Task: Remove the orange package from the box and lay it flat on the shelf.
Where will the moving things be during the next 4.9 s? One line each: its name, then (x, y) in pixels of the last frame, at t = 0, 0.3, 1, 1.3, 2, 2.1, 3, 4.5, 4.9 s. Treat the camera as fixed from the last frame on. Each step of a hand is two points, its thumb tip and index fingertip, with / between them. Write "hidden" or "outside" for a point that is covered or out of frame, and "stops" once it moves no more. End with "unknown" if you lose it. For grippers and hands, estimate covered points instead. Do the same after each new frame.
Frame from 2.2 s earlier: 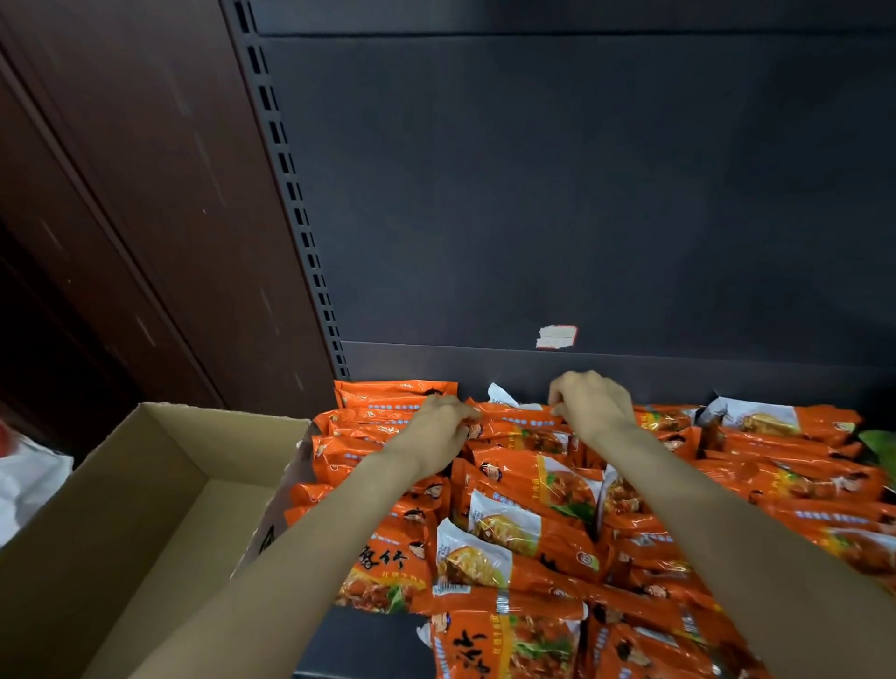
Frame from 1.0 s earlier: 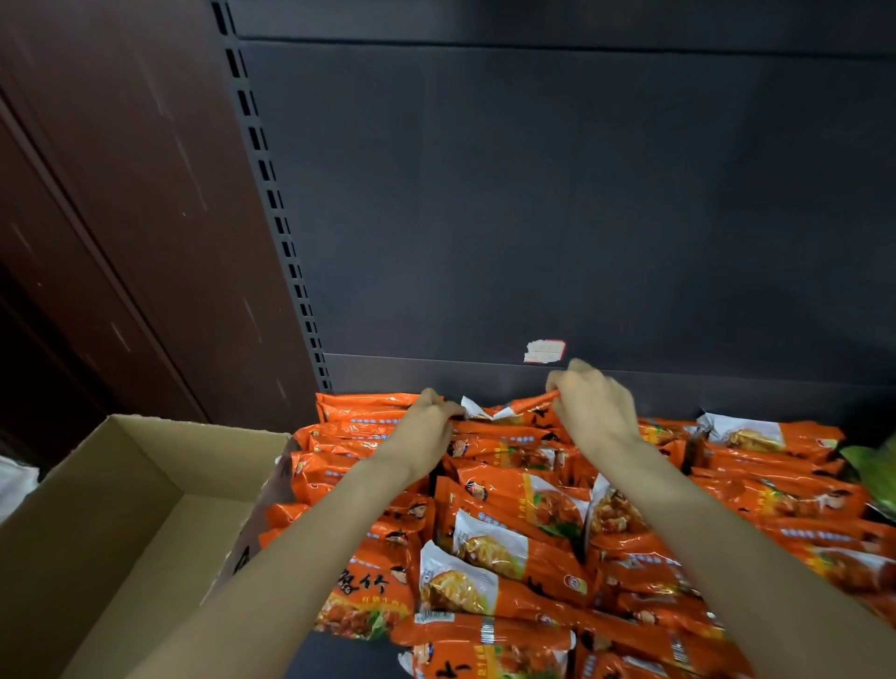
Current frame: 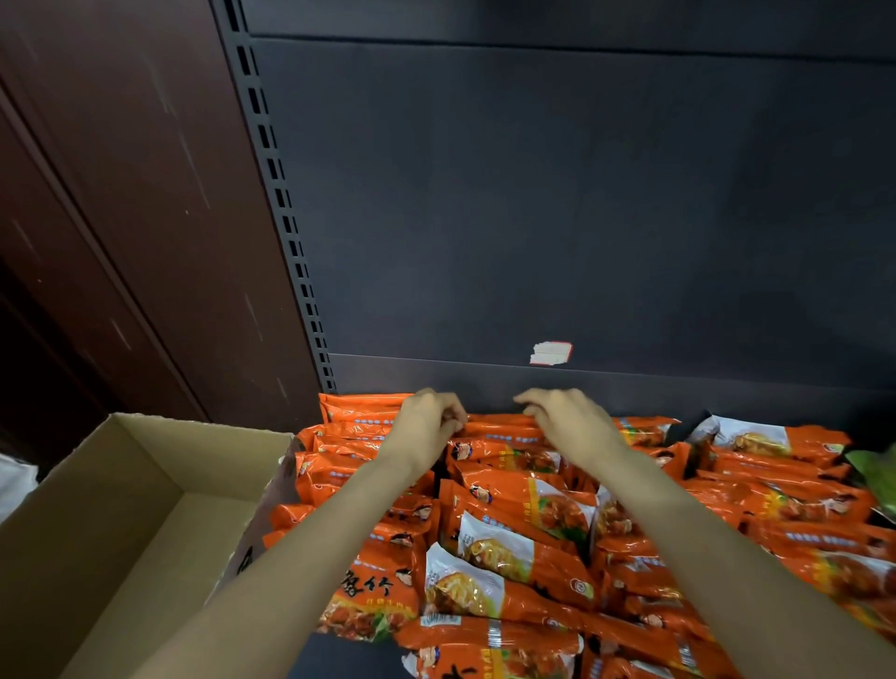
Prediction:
orange noodle packet: (507, 456) (507, 456) (508, 448) (510, 439) (510, 439) (506, 438) (506, 447) stops
orange noodle packet: (528, 501) (528, 501) (528, 501) (528, 501) (528, 501) (528, 501) (528, 501) (519, 488) (507, 467)
left hand: (450, 416)/(462, 418) (445, 403)/(459, 395) (465, 423)/(465, 417) (473, 442)/(474, 418) (475, 413)/(481, 407) (466, 411)/(474, 406) (476, 477)/(486, 472) (455, 483)/(461, 464) (461, 493)/(467, 483)
right hand: (530, 407)/(512, 394) (544, 434)/(535, 412) (550, 443)/(548, 442) (538, 423)/(534, 419) (563, 446)/(550, 420) (560, 443)/(545, 405) (538, 461)/(524, 444) (547, 482)/(543, 480) (528, 489)/(507, 417)

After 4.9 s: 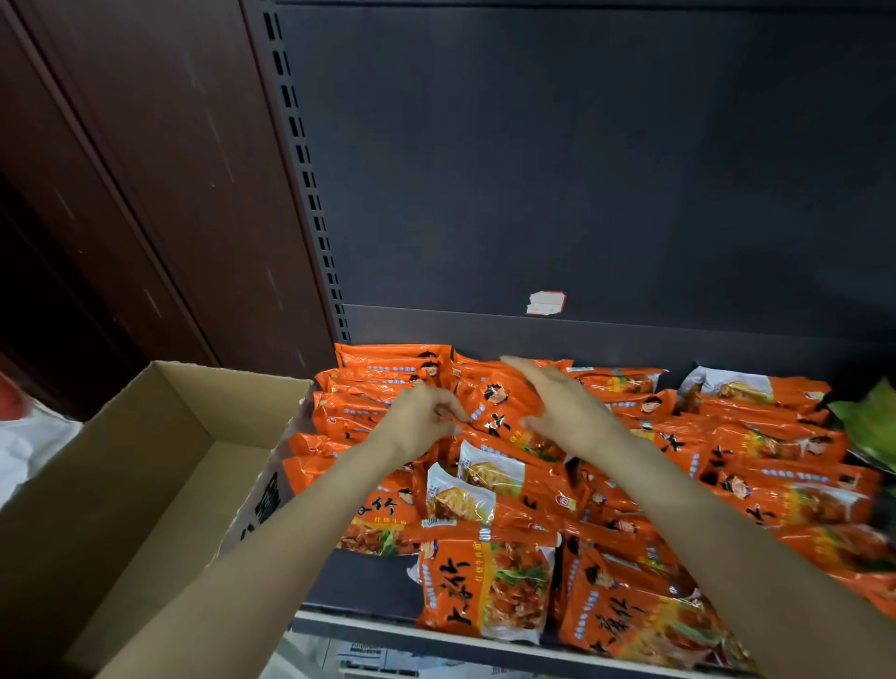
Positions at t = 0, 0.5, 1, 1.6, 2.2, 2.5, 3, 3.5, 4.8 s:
orange noodle packet: (517, 480) (517, 480) (517, 480) (500, 477) (485, 469) (479, 460) (477, 474) (472, 460) (417, 521)
orange noodle packet: (490, 505) (490, 505) (490, 505) (490, 505) (490, 505) (490, 505) (490, 505) (490, 505) (482, 489)
left hand: (461, 424)/(466, 416) (454, 406)/(459, 408) (456, 412)/(464, 411) (465, 489)/(463, 450) (443, 435)/(451, 438) (448, 452)/(452, 438) (435, 476)/(442, 452) (470, 457)/(488, 407) (439, 527)/(450, 461)
right hand: (521, 423)/(503, 359) (551, 412)/(532, 381) (522, 451)/(526, 440) (546, 477)/(532, 461) (527, 466)/(523, 432) (499, 461)/(499, 417) (524, 429)/(505, 406) (507, 473)/(504, 440) (517, 464)/(501, 468)

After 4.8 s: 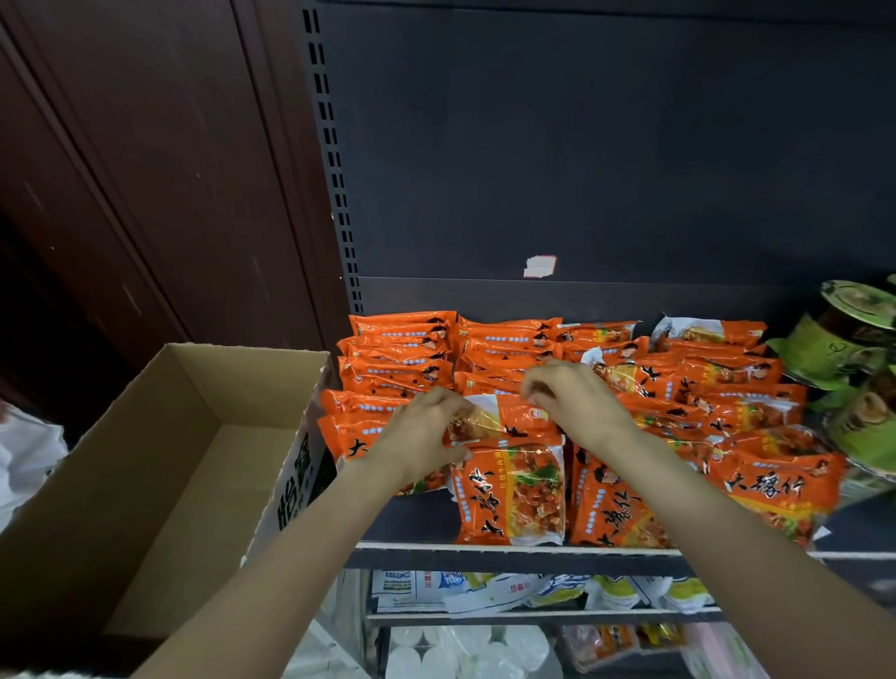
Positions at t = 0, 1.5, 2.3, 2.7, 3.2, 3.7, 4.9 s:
orange noodle packet: (512, 493) (512, 493) (512, 493) (512, 493) (507, 499) (500, 484) (477, 504)
left hand: (472, 451)/(474, 400) (465, 452)/(464, 390) (458, 449)/(461, 448) (445, 478)/(451, 455) (465, 454)/(469, 445) (432, 468)/(451, 474) (445, 492)/(465, 439)
right hand: (534, 392)/(522, 397) (521, 422)/(524, 388) (540, 404)/(529, 393) (515, 421)/(510, 399) (507, 474)/(497, 440) (533, 465)/(539, 455) (507, 502)/(505, 447)

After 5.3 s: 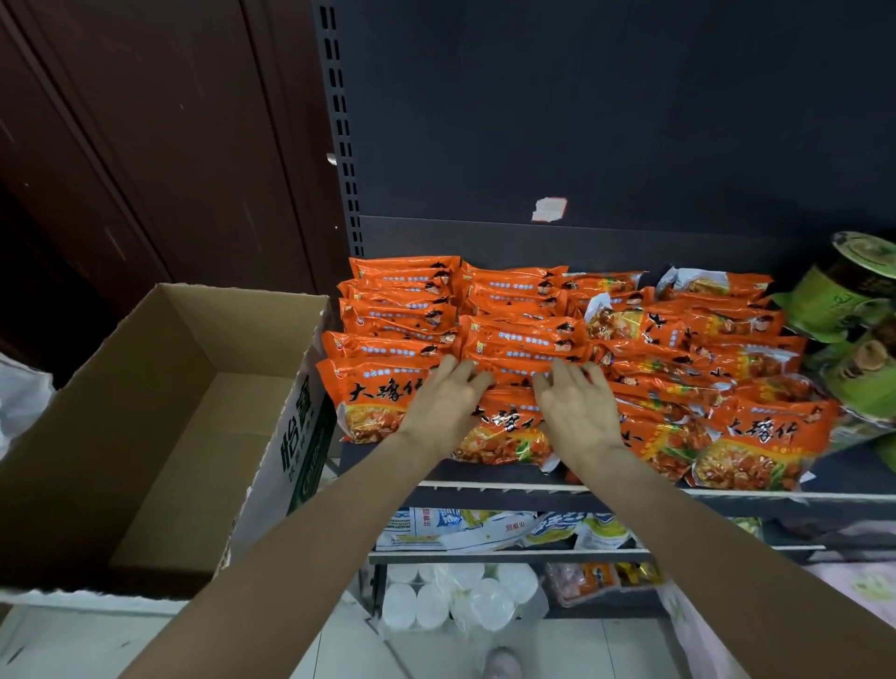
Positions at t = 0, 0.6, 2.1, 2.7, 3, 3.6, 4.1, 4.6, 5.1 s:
orange noodle packet: (510, 368) (510, 368) (510, 368) (510, 368) (510, 368) (510, 368) (515, 368) (513, 347) (503, 354)
orange noodle packet: (501, 427) (495, 430) (513, 430) (513, 430) (513, 430) (513, 430) (513, 430) (511, 410) (510, 423)
left hand: (478, 411)/(494, 365) (468, 437)/(490, 359) (502, 397)/(510, 317) (500, 299)/(492, 271) (495, 328)/(495, 305) (491, 344)/(488, 308) (488, 420)/(493, 325) (480, 421)/(474, 329) (460, 410)/(453, 322)
right hand: (552, 420)/(543, 380) (528, 443)/(522, 360) (516, 333)/(520, 298) (509, 296)/(512, 274) (530, 319)/(521, 296) (523, 322)/(513, 303) (533, 384)/(527, 332) (528, 361)/(526, 328) (492, 385)/(498, 327)

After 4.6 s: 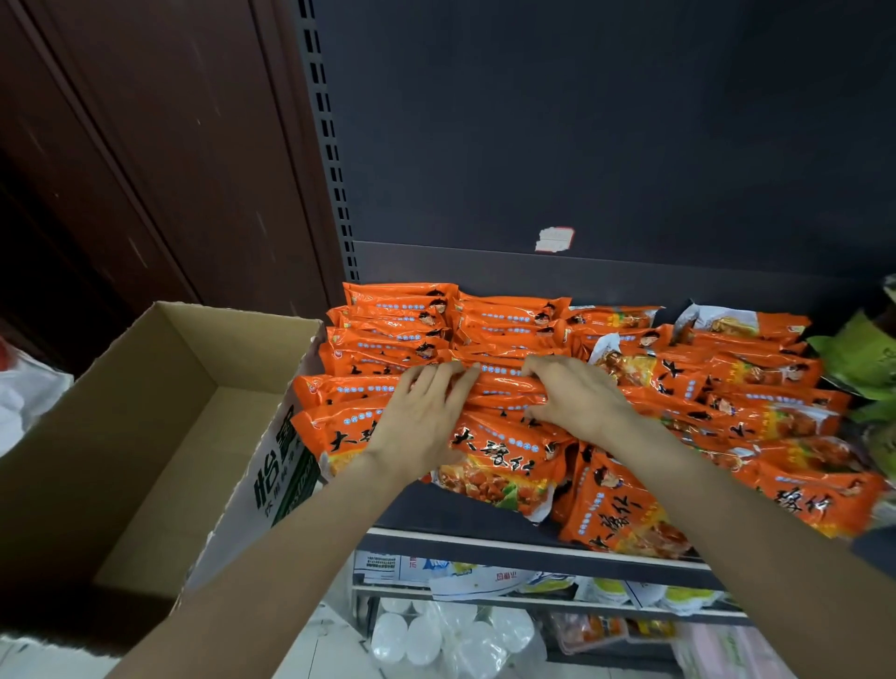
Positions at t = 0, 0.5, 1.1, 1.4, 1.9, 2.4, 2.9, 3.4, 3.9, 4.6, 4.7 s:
orange noodle packet: (501, 396) (480, 412) (480, 412) (480, 412) (480, 412) (480, 412) hidden hidden hidden hidden hidden
orange noodle packet: (501, 459) (496, 477) (487, 466) (488, 458) (506, 476) stops
left hand: (465, 471)/(464, 370) (442, 459)/(439, 364) (359, 469)/(393, 384) (364, 453)/(398, 378) (363, 446)/(404, 386) (392, 441)/(411, 379) (511, 426)/(528, 389) (619, 367)/(620, 329) (573, 328)/(580, 309) (586, 324)/(582, 313) (585, 323)/(580, 312)
right hand: (521, 408)/(521, 371) (475, 437)/(487, 371) (486, 484)/(499, 425) (500, 485)/(495, 435) (480, 493)/(486, 423) (481, 486)/(480, 417) (587, 438)/(583, 401) (665, 380)/(673, 334) (651, 319)/(633, 299) (663, 306)/(650, 310) (654, 292)/(648, 297)

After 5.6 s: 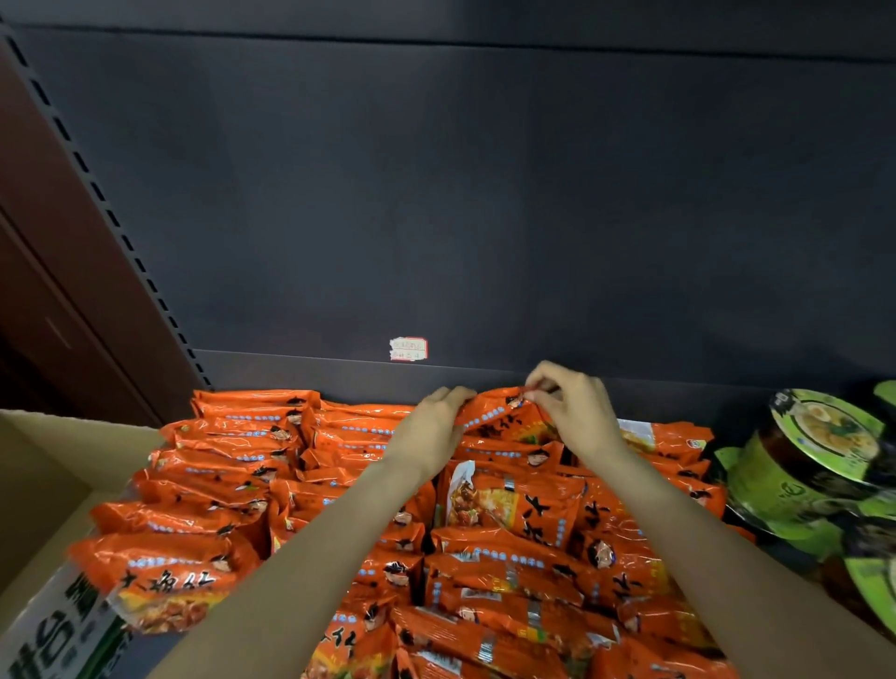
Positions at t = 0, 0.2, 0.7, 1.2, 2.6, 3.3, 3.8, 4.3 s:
orange noodle packet: (507, 452) (507, 452) (507, 452) (507, 452) (493, 478) (505, 476) (507, 469) (502, 482)
left hand: (460, 420)/(473, 386) (456, 408)/(472, 398) (458, 429)/(461, 417) (449, 451)/(463, 450) (446, 457)/(447, 454) (457, 480)/(463, 476) (471, 444)/(482, 445) (461, 471)/(471, 458)
right hand: (527, 390)/(527, 390) (547, 417)/(549, 415) (547, 433)/(537, 417) (530, 471)/(523, 447) (536, 457)/(523, 434) (551, 461)/(547, 447) (554, 485)/(556, 476) (548, 479)/(536, 464)

